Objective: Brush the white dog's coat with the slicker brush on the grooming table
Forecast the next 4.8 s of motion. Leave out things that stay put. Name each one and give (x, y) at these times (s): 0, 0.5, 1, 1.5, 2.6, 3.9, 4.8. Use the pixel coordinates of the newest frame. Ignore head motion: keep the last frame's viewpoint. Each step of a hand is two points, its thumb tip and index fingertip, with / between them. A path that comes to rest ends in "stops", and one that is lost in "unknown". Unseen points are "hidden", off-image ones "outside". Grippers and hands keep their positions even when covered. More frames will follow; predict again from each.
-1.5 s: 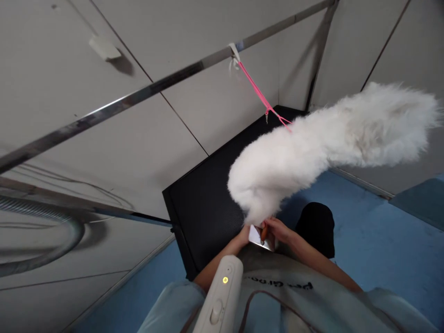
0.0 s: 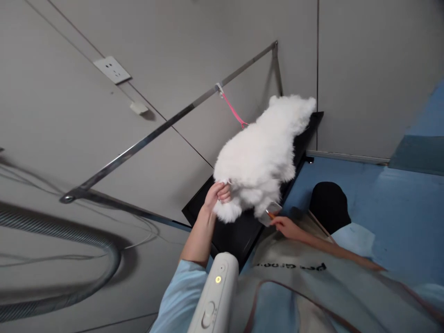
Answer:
slicker brush with orange handle: (271, 215) (255, 202) (253, 200) (265, 225) (259, 225) (256, 206) (262, 195)
fluffy white dog: (260, 155) (257, 157) (265, 148) (272, 148) (268, 151) (271, 145) (271, 139)
left hand: (227, 181)/(227, 185) (233, 194)/(227, 194) (242, 188)/(234, 189) (250, 193)/(241, 197) (252, 183)/(243, 182) (244, 175)/(245, 173) (235, 182)/(238, 180)
right hand: (270, 220)/(265, 223) (261, 213)/(253, 215) (258, 219)/(251, 203) (264, 226)/(258, 210) (261, 232)/(249, 218) (251, 218)/(245, 201) (269, 213)/(258, 201)

